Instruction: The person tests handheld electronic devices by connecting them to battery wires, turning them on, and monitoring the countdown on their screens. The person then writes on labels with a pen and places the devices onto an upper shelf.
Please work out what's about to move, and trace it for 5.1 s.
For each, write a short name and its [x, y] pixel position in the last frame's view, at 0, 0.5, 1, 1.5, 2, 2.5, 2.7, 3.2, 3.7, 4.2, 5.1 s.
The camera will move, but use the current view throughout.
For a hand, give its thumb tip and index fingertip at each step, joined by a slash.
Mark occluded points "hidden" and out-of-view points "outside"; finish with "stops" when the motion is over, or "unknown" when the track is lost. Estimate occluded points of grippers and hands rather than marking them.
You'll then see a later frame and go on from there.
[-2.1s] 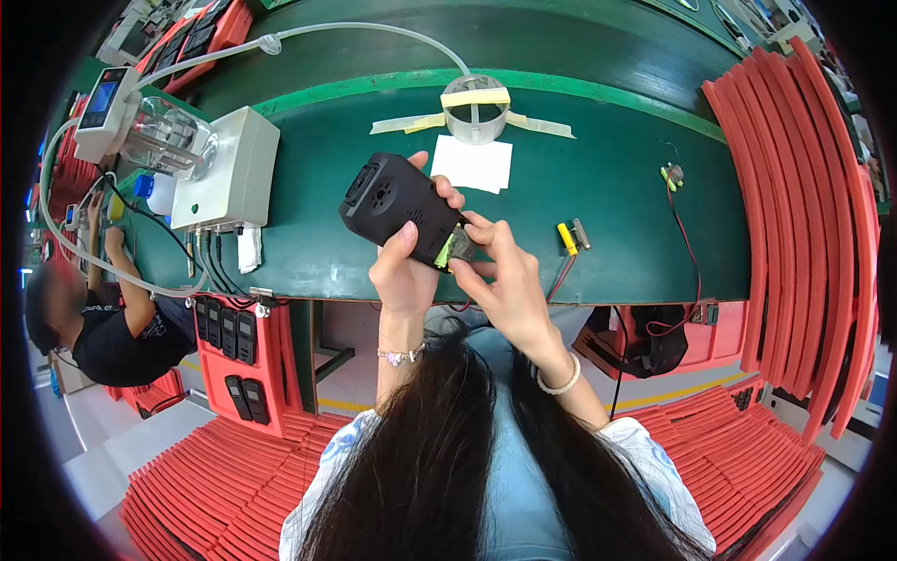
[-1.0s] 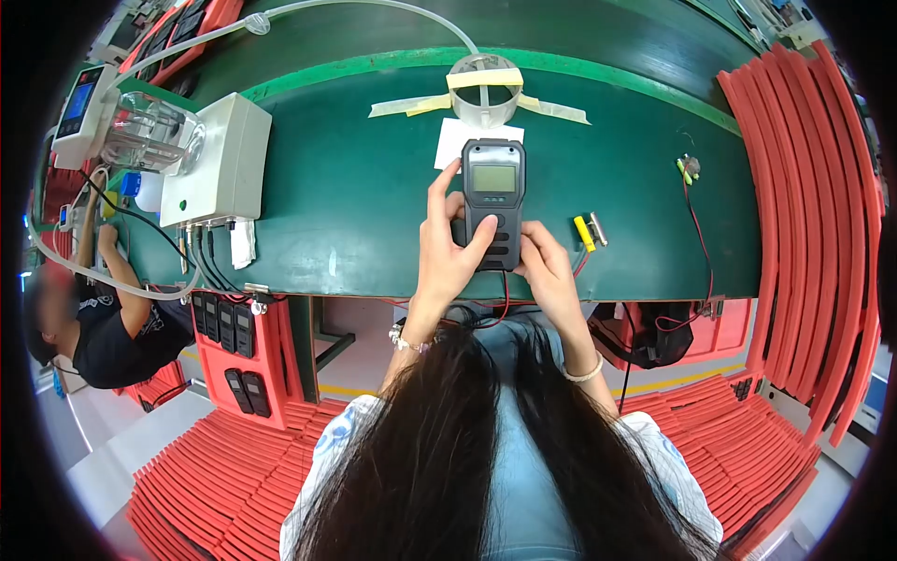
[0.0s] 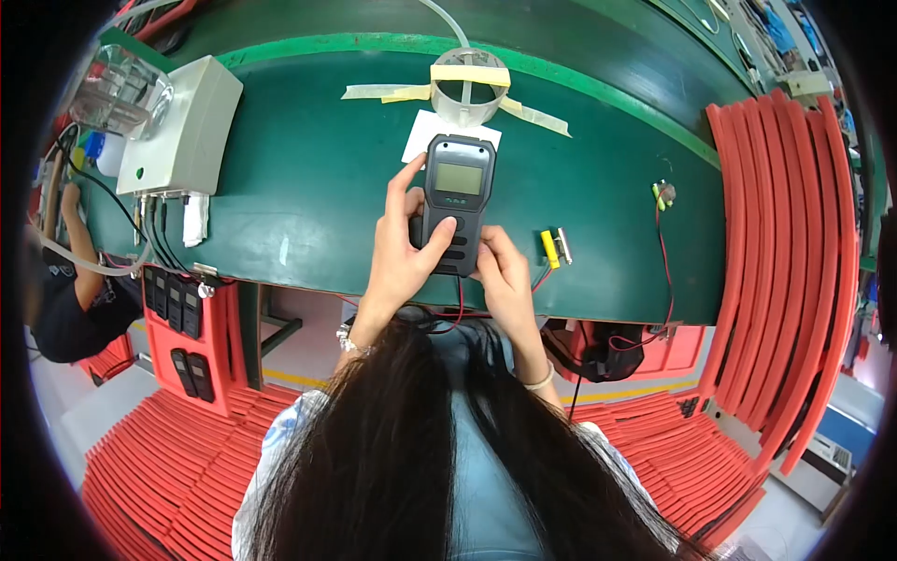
right hand: [478, 243]/[466, 236] [479, 245]/[466, 235] [478, 247]/[465, 235] [477, 248]/[462, 235] [566, 177]/[546, 133] [545, 128]/[522, 107] [540, 149]/[520, 120] [525, 143]/[508, 117] [513, 129]/[503, 104] [523, 130]/[511, 108] [549, 143]/[535, 113]

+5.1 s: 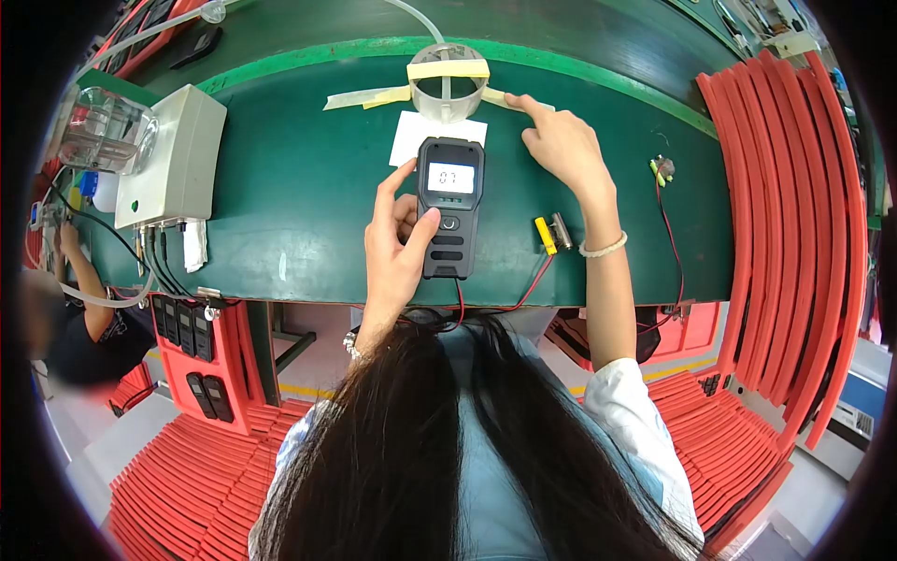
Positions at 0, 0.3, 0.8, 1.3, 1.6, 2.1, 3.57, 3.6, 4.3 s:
right hand: [537, 129]/[519, 100] [542, 119]/[527, 100] [543, 121]/[529, 104] [540, 121]/[525, 102] [540, 122]/[525, 105] [545, 122]/[531, 106] [542, 141]/[528, 106] [542, 141]/[528, 105] [548, 147]/[526, 109]

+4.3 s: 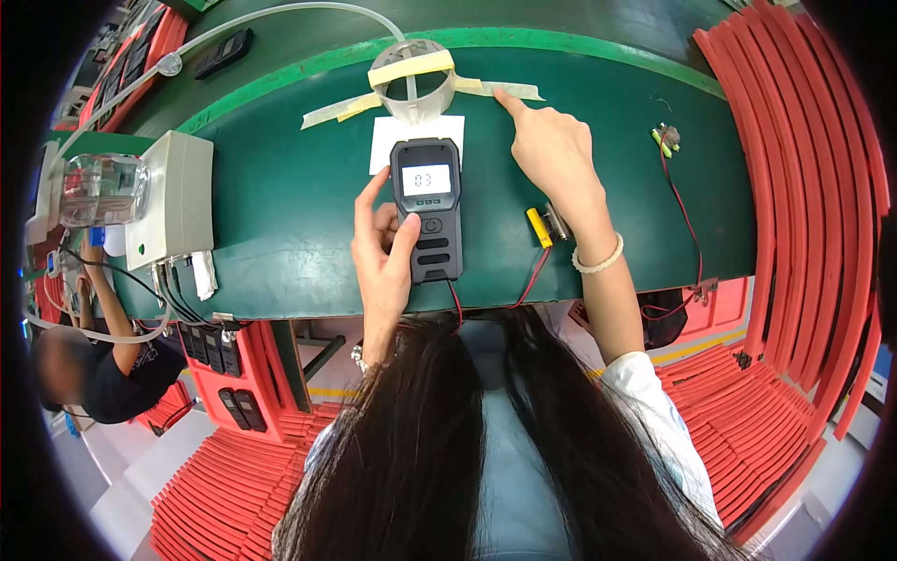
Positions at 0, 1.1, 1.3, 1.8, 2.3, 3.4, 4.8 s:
black handheld gas detector: [224, 53] [224, 53] [224, 53] [224, 53] [224, 53] [584, 72] [562, 107]
yellow and grey wired battery insert: [547, 224] [547, 224] [547, 224] [547, 224] [547, 224] [547, 224] [619, 166]
right hand: [532, 131]/[504, 93] [525, 115]/[505, 96] [527, 115]/[506, 97] [522, 113]/[507, 102] [350, 77]/[335, 74] [579, 47]/outside [624, 179]/[625, 157]

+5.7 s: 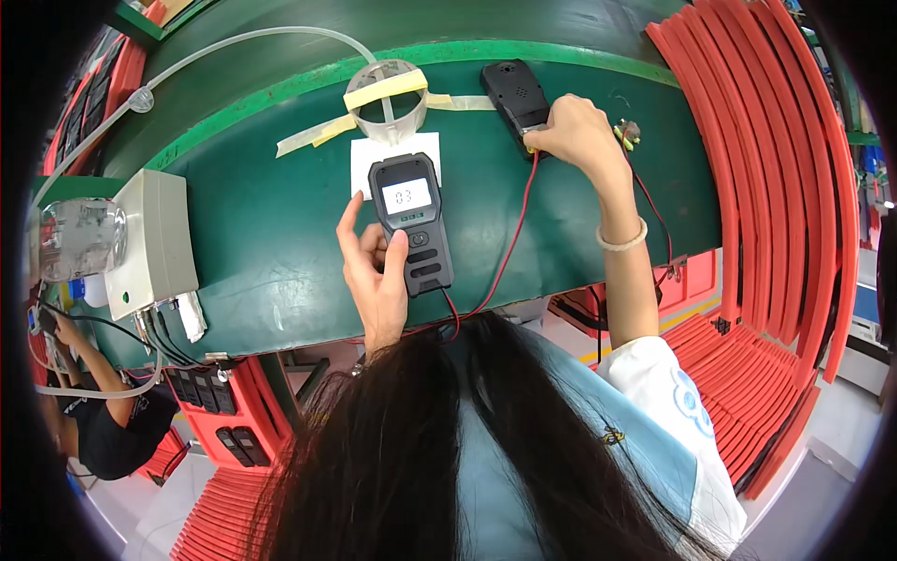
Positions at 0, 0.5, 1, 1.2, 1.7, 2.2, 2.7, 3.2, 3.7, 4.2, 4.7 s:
black handheld gas detector: [411, 223] [412, 225] [410, 225] [411, 226] [409, 223] [411, 222] [413, 223] [411, 223] [408, 221] [436, 215] [432, 214]
black handheld gas detector: [519, 107] [520, 107] [522, 109] [524, 110] [543, 123] [548, 126] [533, 121] [528, 120] [538, 123] stops
left hand: [403, 232]/[361, 196] [402, 235]/[361, 198] [401, 236]/[359, 200] [400, 235]/[360, 199] [400, 235]/[359, 198] [401, 231]/[359, 196] [402, 231]/[361, 196] [401, 231]/[361, 195] [405, 237]/[358, 197] [451, 238]/[413, 201] [445, 235]/[410, 201]
right hand: [532, 139]/[565, 140] [537, 136]/[566, 129] [544, 140]/[566, 127] [530, 142]/[560, 140] [544, 122]/[527, 117] [543, 131]/[539, 114] [532, 124]/[532, 119] [530, 121]/[532, 98] [437, 280]/[461, 204] [435, 260]/[471, 205] [434, 260]/[470, 207]

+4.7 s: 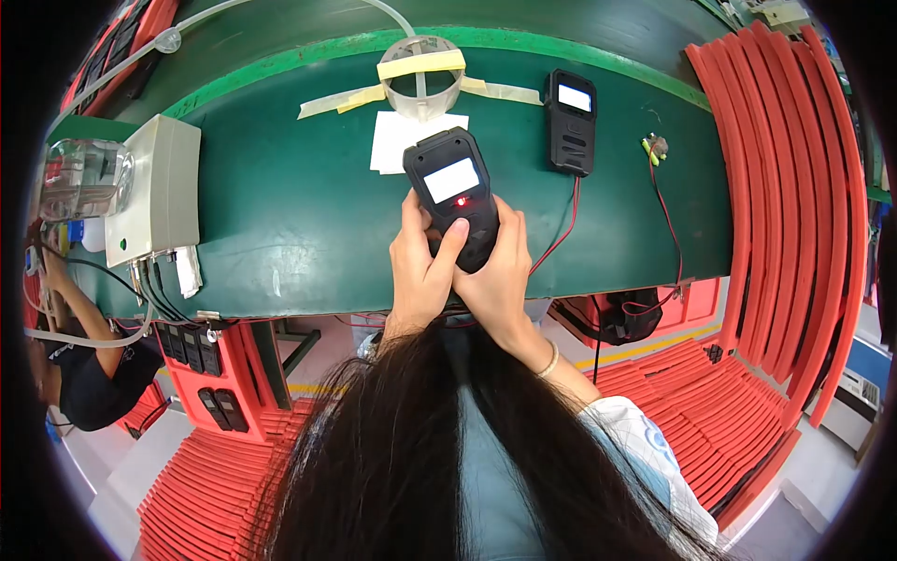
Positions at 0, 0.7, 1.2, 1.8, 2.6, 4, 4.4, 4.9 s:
black handheld gas detector: [453, 198] [460, 175] hidden hidden [842, 121] hidden hidden hidden
green and yellow wired battery insert: hidden hidden [505, 217] [506, 216] [503, 214] [424, 218] stops
left hand: [463, 220]/[431, 181] [457, 227]/[442, 186] [490, 246]/[500, 212] [487, 236]/[501, 205] [489, 234]/[498, 199] [223, 34]/[219, 32] [201, 28]/[191, 22] [243, 19]/[215, 34]
right hand: [447, 245]/[492, 196] [468, 233]/[509, 170] unknown

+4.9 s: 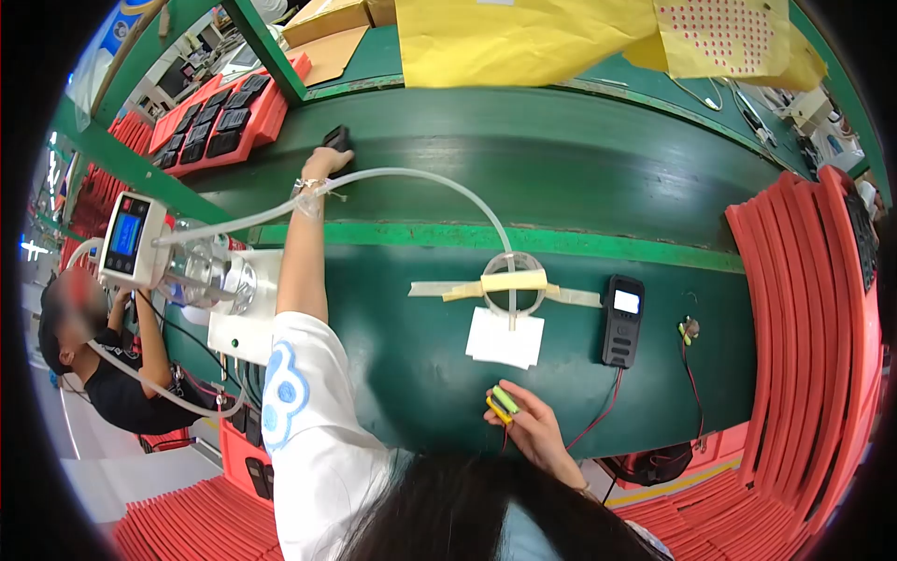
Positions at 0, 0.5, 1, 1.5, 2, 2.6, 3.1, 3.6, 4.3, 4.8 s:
black handheld gas detector: [336, 143] [418, 393] [442, 381] [445, 393] [417, 386] [418, 375] stops
green and yellow wired battery insert: [502, 404] [493, 419] [475, 415] [477, 426] hidden hidden hidden hidden hidden hidden
left hand: [352, 158]/[325, 160] [392, 249]/[406, 248] [461, 415]/[463, 358] [452, 435]/[440, 363] [400, 360]/[370, 336] stops
right hand: [510, 412]/[499, 382] [497, 429]/[491, 404] [479, 425]/[490, 401] [479, 430]/[482, 416] [632, 339]/[658, 318] [624, 339]/[638, 312] unknown

